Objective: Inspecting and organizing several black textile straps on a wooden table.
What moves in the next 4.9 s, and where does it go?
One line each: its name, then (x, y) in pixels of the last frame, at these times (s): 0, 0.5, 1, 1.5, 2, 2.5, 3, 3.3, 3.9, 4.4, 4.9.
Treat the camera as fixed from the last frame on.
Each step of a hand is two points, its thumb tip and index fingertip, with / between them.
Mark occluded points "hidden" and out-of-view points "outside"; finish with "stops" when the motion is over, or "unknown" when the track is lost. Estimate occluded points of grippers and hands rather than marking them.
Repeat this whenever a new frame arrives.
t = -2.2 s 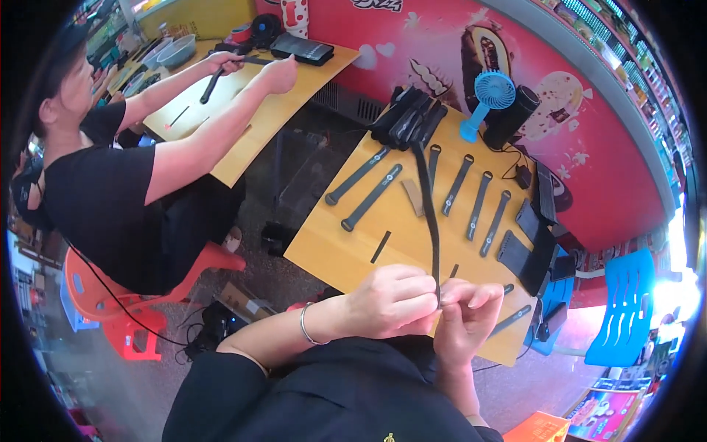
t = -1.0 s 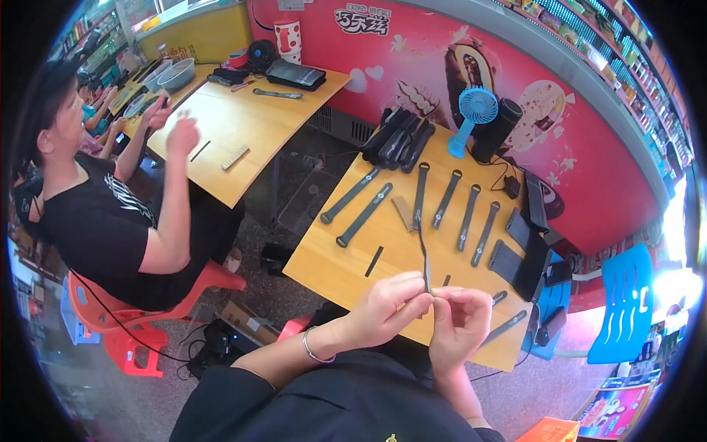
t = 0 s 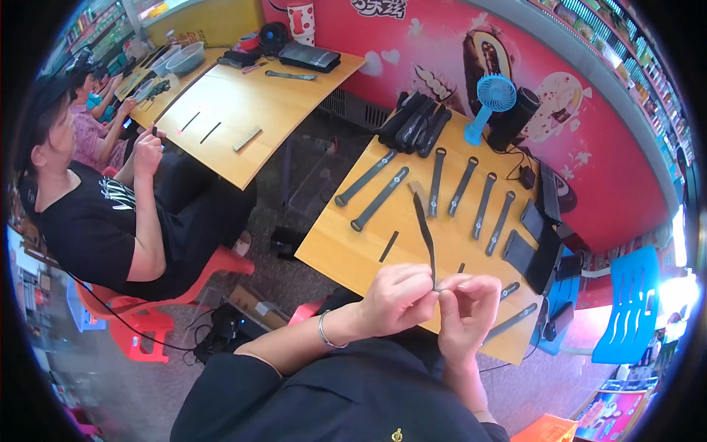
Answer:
black strap with white logo: (426, 238) (427, 256) (426, 261) (419, 256) (424, 254) (445, 278) (415, 274) (259, 191) (363, 266) (457, 332) (468, 329)
black strap with white logo: (428, 238) (424, 259) (421, 264) (414, 257) (420, 255) (456, 272) (547, 291) (571, 335) (545, 336) (532, 330) (520, 332)
left hand: (438, 291)/(418, 295) (423, 297)/(408, 299) (427, 282)/(421, 289) (424, 286)/(411, 291) (429, 285)/(422, 291) (423, 290)/(409, 302) (289, 234)/(296, 258) (233, 185)/(254, 162) (358, 218)/(346, 237) (460, 331)/(474, 320) (471, 332)/(478, 313)
right hand: (441, 291)/(465, 283) (446, 280)/(465, 265) (425, 291)/(437, 272) (450, 276)/(448, 274) (437, 285)/(439, 273) (508, 249)/(505, 256) (614, 304)/(612, 292) (599, 354)/(598, 347) (557, 355)/(561, 353) (510, 347)/(516, 346) (490, 353)/(501, 352)

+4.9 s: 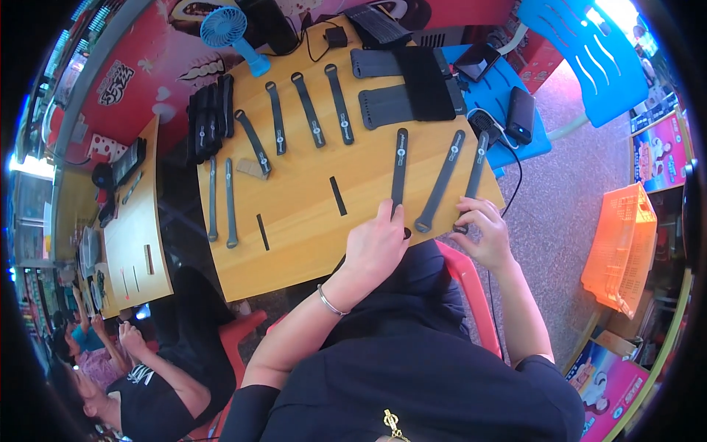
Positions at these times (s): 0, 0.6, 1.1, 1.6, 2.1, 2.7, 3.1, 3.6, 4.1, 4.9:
black strap with white logo: (405, 233) (312, 267) (274, 295) (284, 280) (298, 228) (291, 203) (295, 197) stops
black strap with white logo: (399, 180) (412, 155) stops
left hand: (410, 232)/(401, 208) (265, 194)/(321, 197) (216, 261)/(235, 239) (224, 252)/(248, 237) (258, 240)/(264, 233) (252, 220)/(253, 214) (257, 214)/(257, 212) (261, 217)/(258, 211) stops
right hand: (459, 230)/(468, 221) (369, 268)/(352, 231) (328, 292)/(319, 276) (326, 282)/(324, 275) (350, 197)/(345, 196) (348, 166)/(343, 167) (353, 164)/(349, 162) stops

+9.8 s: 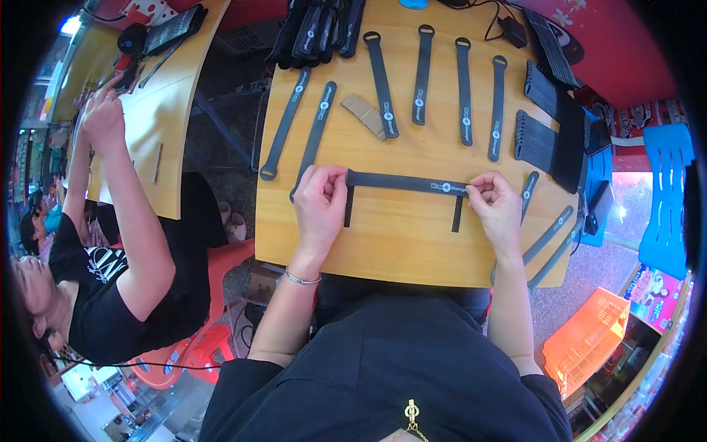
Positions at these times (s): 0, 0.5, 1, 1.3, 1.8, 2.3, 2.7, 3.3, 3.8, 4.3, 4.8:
black strap with white logo: (528, 192) (528, 192) (528, 192) (528, 192) (528, 192) (528, 192) (528, 192) (528, 192) (528, 192) (522, 236) (481, 240)
left hand: (344, 173)/(345, 170) (344, 173)/(345, 170) (344, 173)/(346, 169) (345, 173)/(345, 168) (342, 183)/(343, 169) (391, 217)/(385, 175) (393, 218)/(379, 171) (402, 222)/(387, 171) (430, 228)/(427, 184) (488, 281)/(498, 273) (436, 263)/(434, 255)
right hand: (472, 186)/(477, 182) (471, 187)/(475, 183) (471, 188)/(477, 185) (472, 187)/(478, 186) (482, 179)/(482, 171) (405, 225)/(418, 182) (441, 229)/(466, 184) (457, 218)/(478, 176) (474, 214)/(485, 180) (530, 184)/(540, 166) (518, 193)/(520, 182)

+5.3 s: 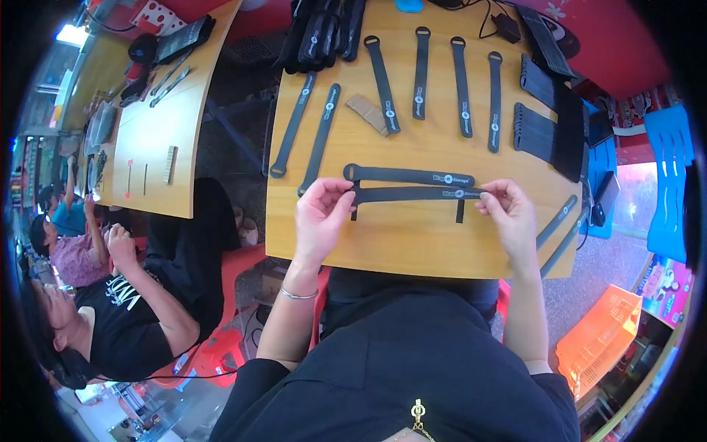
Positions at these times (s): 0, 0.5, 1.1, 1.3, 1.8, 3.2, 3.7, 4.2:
black strap with white logo: (413, 193) (406, 171) stops
left hand: (354, 192)/(352, 183) (348, 178)/(347, 172) stops
right hand: (488, 192)/(487, 185) (480, 185)/(480, 178) stops

